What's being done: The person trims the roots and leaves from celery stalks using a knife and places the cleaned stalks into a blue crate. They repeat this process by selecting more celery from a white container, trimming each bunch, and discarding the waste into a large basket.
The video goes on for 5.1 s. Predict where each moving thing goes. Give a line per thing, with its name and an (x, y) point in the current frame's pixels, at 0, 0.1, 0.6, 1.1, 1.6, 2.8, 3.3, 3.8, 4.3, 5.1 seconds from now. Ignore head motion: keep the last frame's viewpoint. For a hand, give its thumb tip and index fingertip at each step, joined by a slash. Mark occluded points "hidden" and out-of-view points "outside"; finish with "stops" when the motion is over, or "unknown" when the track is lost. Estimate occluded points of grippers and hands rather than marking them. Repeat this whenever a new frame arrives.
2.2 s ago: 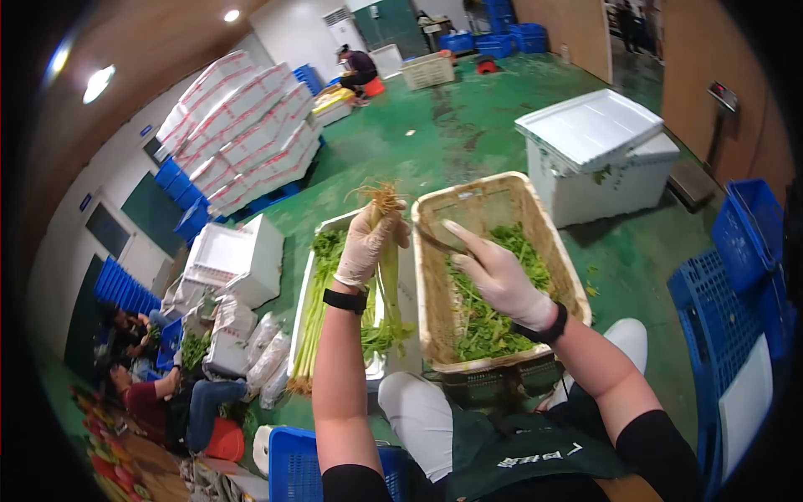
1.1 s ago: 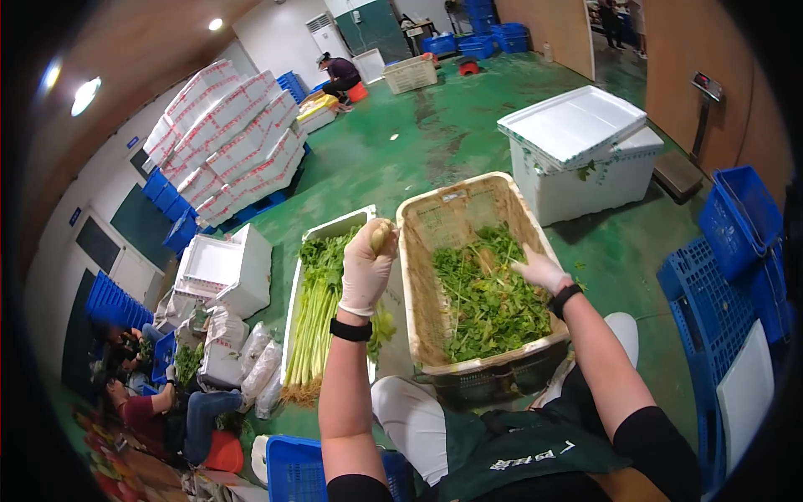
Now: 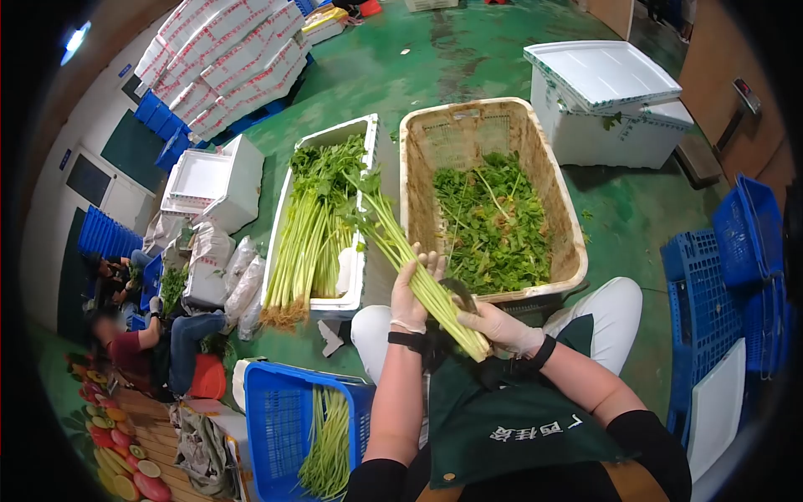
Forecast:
celery bunch: (414, 272) (417, 269) (426, 268) (467, 272) (465, 273) (472, 286) (472, 287) (475, 288) (467, 296) (453, 313)
curved knife with wooden handle: (467, 302) (466, 301) (474, 258) (480, 219) hidden (504, 211) (508, 208) (513, 205) stops
left hand: (412, 259)/(417, 245) (416, 258)/(422, 243) (428, 258)/(429, 244) (472, 278)/(462, 251) (468, 276)/(470, 258) (477, 296)/(480, 276) (479, 303)/(480, 282) (473, 321)/(471, 289) (469, 328)/(468, 302) (455, 338)/(456, 315)
right hand: (456, 315)/(442, 301) (470, 298)/(453, 288) (485, 292)/(474, 277) (471, 232)/(469, 214) (504, 228)/(504, 201) (513, 215)/(504, 207) (512, 213)/(513, 195) (512, 196)/(509, 205) (527, 207)/(518, 211) (530, 187)/(514, 197)

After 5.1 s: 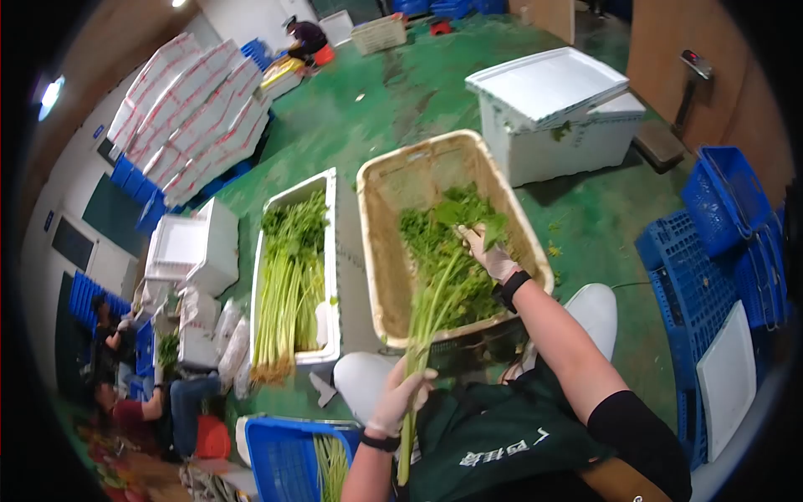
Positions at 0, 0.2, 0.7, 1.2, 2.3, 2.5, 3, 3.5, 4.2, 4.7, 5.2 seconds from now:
celery bunch: (418, 351) (394, 349) (412, 338) (410, 340) (418, 349) (422, 351) (423, 356) (422, 358) (415, 341) (402, 339) (391, 353)
curved knife with wooden handle: (467, 238) (469, 235) (466, 238) (463, 240) (449, 225) (457, 230) (487, 211) (469, 214) (442, 260) (442, 272) (441, 285)
left hand: (422, 374)/(422, 352) (402, 370)/(411, 360) (410, 338)/(420, 340) (406, 344)/(423, 344) (414, 379)/(424, 353) (420, 386)/(430, 360) (422, 386)/(432, 367) (420, 390)/(430, 376) (425, 383)/(420, 350) (416, 371)/(402, 342) (390, 357)/(395, 359)
right hand: (477, 220)/(464, 232) (477, 231)/(476, 238) (468, 253)/(462, 259) (469, 237)/(460, 223) (454, 219)/(452, 201) (458, 225)/(457, 226) (477, 215)/(470, 206) (471, 219)/(465, 213) (447, 259)/(444, 241) (453, 246)/(459, 245) (449, 280)/(435, 265)

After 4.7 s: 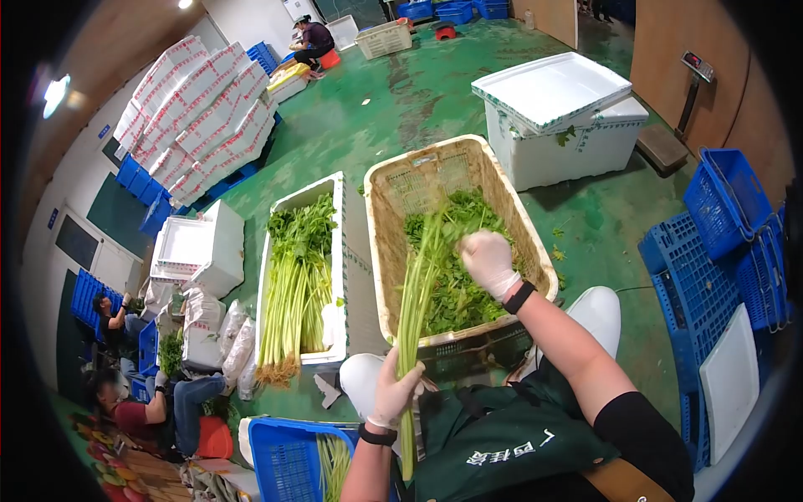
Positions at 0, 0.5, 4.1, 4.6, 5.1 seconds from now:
celery bunch: (409, 339) (398, 352) hidden (426, 339) (422, 354)
curved knife with wooden handle: (449, 273) (448, 285) hidden (470, 272) (491, 279)
left hand: (423, 371)/(409, 342) (397, 356)/(402, 358) unknown
right hand: (460, 248)/(465, 248) (456, 281)/(442, 266) unknown

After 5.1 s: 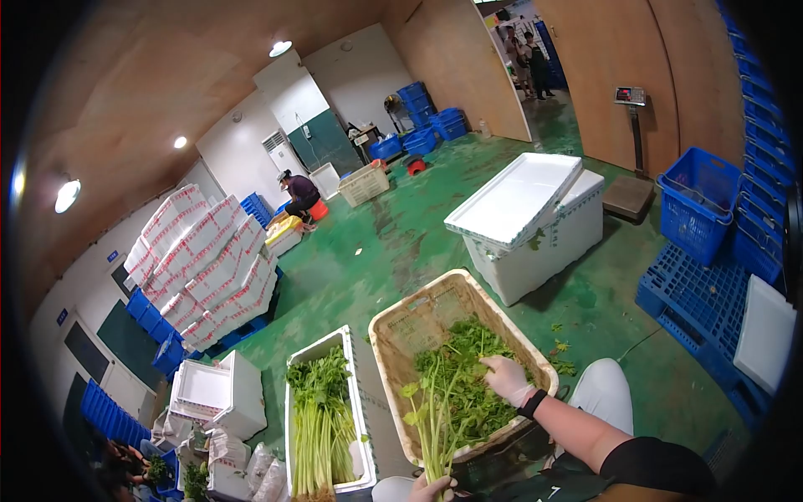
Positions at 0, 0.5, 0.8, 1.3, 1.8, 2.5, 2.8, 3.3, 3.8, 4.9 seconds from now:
celery bunch: (437, 462) (428, 449) (440, 448) (435, 448) (426, 449) (421, 454) (428, 446) (434, 446) (437, 462) (439, 462)
curved knife with wooden handle: (491, 391) (509, 390) (481, 397) (468, 405) (470, 404) (471, 383) (471, 373) hidden hidden hidden
left hand: (450, 476)/(448, 470) (441, 464)/(448, 462) (452, 459)/(456, 450) (447, 455)/(447, 448) (433, 458)/(437, 448) (419, 461)/(428, 441) (425, 462)/(437, 443) (433, 462)/(443, 444) (442, 473)/(447, 458) (449, 464)/(446, 455)
right hand: (480, 376)/(479, 360) (495, 398)/(498, 400) (472, 398)/(463, 401) (452, 417)/(448, 414) (458, 413)/(454, 410) (468, 385)/(474, 351) (465, 385)/(462, 370) (477, 366)/(482, 371) (484, 380)/(494, 365) (458, 398)/(456, 368)

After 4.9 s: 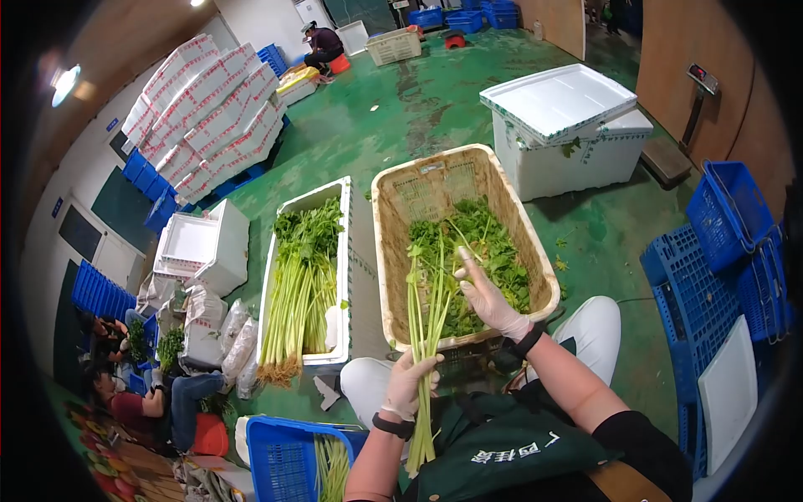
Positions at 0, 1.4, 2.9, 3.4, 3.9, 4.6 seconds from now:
celery bunch: (424, 354) (439, 341) (437, 351) (439, 356) (432, 356) (408, 363)
curved knife with wooden handle: hidden hidden (466, 260) (476, 262) (486, 263) (490, 271)
left hand: (434, 360)/(433, 348) (446, 358)/(443, 340) (437, 368)/(443, 354) (443, 373)/(449, 358) (434, 377)/(439, 362) (401, 368)/(415, 355)
right hand: (465, 283)/(471, 247) (457, 266)/(454, 231) (471, 252)/(462, 260) (464, 257)/(469, 246) (491, 249)/(477, 260) (492, 270)/(484, 278)

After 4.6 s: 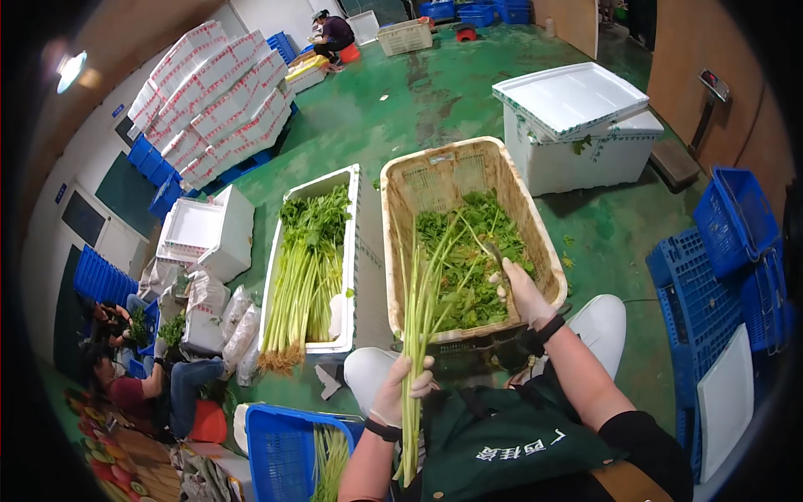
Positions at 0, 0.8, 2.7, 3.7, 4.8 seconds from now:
curved knife with wooden handle: (501, 264) (494, 254) (503, 293) (503, 285) (521, 246)
left hand: (408, 359)/(423, 346) (436, 364)/(441, 344) (287, 380)/(286, 369) (412, 274)/(422, 273) (409, 281)/(414, 281)
right hand: (503, 262)/(493, 270) (481, 256)/(479, 254) (493, 288)/(494, 286) (490, 289)/(492, 281) (510, 260)/(514, 242)

